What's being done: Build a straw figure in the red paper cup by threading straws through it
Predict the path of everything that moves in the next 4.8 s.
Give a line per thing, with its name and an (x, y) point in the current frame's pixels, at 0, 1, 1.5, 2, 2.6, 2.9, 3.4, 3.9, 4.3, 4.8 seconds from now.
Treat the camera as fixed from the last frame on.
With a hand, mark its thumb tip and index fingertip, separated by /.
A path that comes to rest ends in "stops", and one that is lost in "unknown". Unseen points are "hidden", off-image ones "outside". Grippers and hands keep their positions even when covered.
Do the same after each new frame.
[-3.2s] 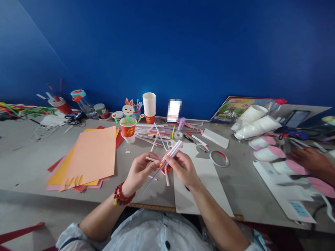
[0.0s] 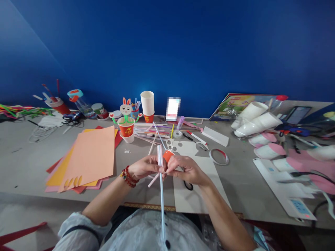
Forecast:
bundle of taped straws: (160, 159) (147, 146) (117, 130) (159, 146) (157, 149) (154, 150) (154, 153) (162, 155) (161, 154) (164, 151)
red paper cup: (167, 158) (167, 163) (164, 162) (166, 163) (166, 163) (166, 163) (165, 164) stops
left hand: (165, 171)/(165, 173) (155, 150)/(154, 152) (130, 136)/(132, 137) (164, 151)/(163, 152) (162, 152)/(163, 152) (160, 154)/(161, 154) (159, 156)/(160, 155) (162, 158)/(163, 157) (161, 158)/(162, 158) (163, 155)/(166, 155)
right hand: (170, 174)/(168, 175) (175, 158)/(174, 155) (173, 172)/(168, 173) (173, 175)/(166, 175) (171, 175)/(165, 175) (171, 174)/(166, 175) (170, 174)/(166, 176) (170, 175)/(164, 173) (169, 175)/(163, 173) (165, 173)/(160, 173)

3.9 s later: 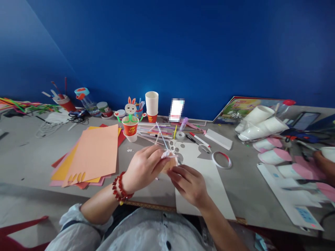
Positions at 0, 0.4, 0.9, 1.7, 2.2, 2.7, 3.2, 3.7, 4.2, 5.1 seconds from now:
bundle of taped straws: (166, 155) (165, 154) (168, 151) (180, 149) (174, 153) (175, 151) (174, 148) (172, 144) (167, 146) (170, 151)
red paper cup: (169, 165) (168, 165) (167, 164) (166, 166) (161, 166) (159, 165) (160, 163) (160, 166) (161, 161) (164, 167)
left hand: (166, 158)/(167, 157) (165, 157)/(166, 158) (167, 155)/(170, 155) (160, 176)/(169, 153) (155, 171)/(165, 154) (154, 172)/(165, 152) (159, 175)/(164, 151) (159, 178)/(166, 155) (159, 176)/(161, 149) (163, 184)/(170, 152)
right hand: (173, 175)/(167, 173) (172, 175)/(166, 173) (168, 173)/(163, 173) (191, 160)/(192, 155) (171, 156)/(169, 161) (166, 156)/(166, 164) (163, 157)/(165, 164) (158, 158)/(159, 165) (171, 173)/(173, 169) (174, 166)/(174, 170)

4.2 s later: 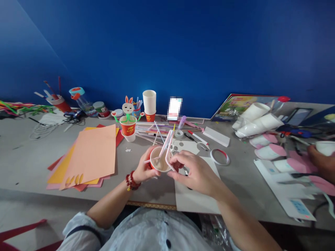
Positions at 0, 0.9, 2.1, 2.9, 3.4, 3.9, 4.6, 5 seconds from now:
bundle of taped straws: (166, 146) (169, 150) (170, 147) (169, 147) (170, 147) (169, 146) (168, 149) (157, 144)
red paper cup: (161, 160) (164, 167) (162, 165) (162, 165) (162, 165) (159, 167) (158, 168) (158, 162)
left hand: (159, 176)/(160, 148) (163, 184)/(170, 151) (164, 175)/(170, 151) (163, 173)/(170, 151) (163, 174)/(170, 152) (157, 159)/(168, 153) (156, 158)/(168, 154) (150, 167)/(163, 146)
right hand: (171, 172)/(173, 169) (174, 165)/(174, 169) (168, 163)/(173, 165) (168, 162)/(172, 165) (172, 163)/(171, 166) (170, 161)/(175, 164) (165, 161)/(174, 164) (159, 173)/(163, 148)

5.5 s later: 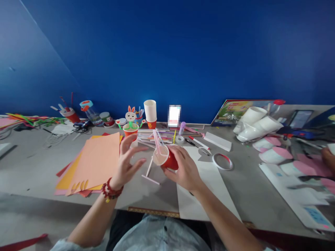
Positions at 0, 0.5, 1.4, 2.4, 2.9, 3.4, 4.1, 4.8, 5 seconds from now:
bundle of taped straws: (158, 143) (152, 141) (153, 142) (153, 142) (154, 142) (155, 142) (156, 140) (156, 136) (159, 140)
red paper cup: (167, 159) (167, 159) (167, 159) (167, 159) (167, 159) (167, 159) (168, 157) (159, 157) (162, 161)
left hand: (144, 157)/(146, 145) (158, 156)/(162, 157) (161, 156)/(164, 157) (161, 157)/(164, 158) (161, 158)/(164, 159) (162, 157)/(165, 159) (162, 160)/(166, 158) (156, 154)/(159, 155) (157, 154)/(160, 156)
right hand: (165, 166)/(166, 148) (161, 166)/(162, 146) (163, 169)/(163, 145) (163, 166)/(161, 146) (163, 166)/(162, 146) (163, 166)/(162, 146) (163, 163)/(164, 145) (195, 167)/(196, 170) (195, 181)/(197, 181)

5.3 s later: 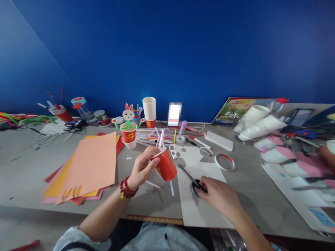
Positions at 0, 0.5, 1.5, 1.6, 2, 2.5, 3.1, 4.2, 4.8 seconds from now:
bundle of taped straws: (161, 141) (164, 141) (157, 142) (157, 142) (160, 144) (169, 150) (164, 148) (169, 152) (174, 160)
red paper cup: (165, 165) (166, 168) (168, 167) (169, 168) (169, 170) (165, 179) (167, 175) (165, 181) (161, 187)
black-handled scissors: (193, 181) (199, 177) (190, 170) (190, 170) (192, 168) (193, 168) (192, 167) (193, 168) (192, 170)
left hand: (158, 158)/(161, 161) (158, 162)/(160, 167) (160, 162)/(162, 166) (160, 162)/(161, 167) (160, 162)/(161, 169) (159, 161)/(159, 170) (159, 163)/(161, 173) (161, 165)/(156, 176) (159, 168)/(154, 174)
right hand: (203, 187)/(204, 188) (205, 187)/(205, 179) (198, 175)/(201, 173) (198, 175)/(201, 173) (201, 173)/(203, 172) (203, 172)/(208, 170) (204, 169)/(208, 169) (205, 168)/(211, 170) (203, 168)/(206, 170)

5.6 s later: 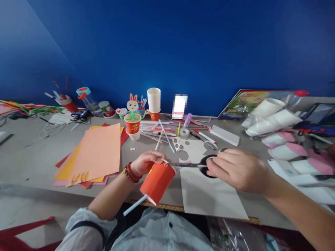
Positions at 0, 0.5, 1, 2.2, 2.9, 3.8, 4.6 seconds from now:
bundle of taped straws: (180, 168) (181, 174) (177, 160) (170, 138) (159, 134) (152, 135) (153, 132)
red paper cup: (158, 183) (155, 185) (160, 182) (174, 167) (173, 157) (170, 151) (168, 152)
black-handled scissors: (196, 165) (196, 167) (199, 167) (197, 174) (187, 180) (180, 179) (193, 171)
left hand: (160, 162)/(160, 166) (162, 166)/(166, 169) (164, 165)/(162, 169) (166, 162)/(169, 167) (163, 160)/(164, 162) (162, 157)/(164, 160) (158, 152)/(159, 158)
right hand: (208, 163)/(210, 164) (207, 164)/(210, 165) (206, 173)/(215, 174) (201, 180)/(211, 182) (184, 193)/(202, 195) (177, 188)/(192, 193) (197, 183)/(189, 187)

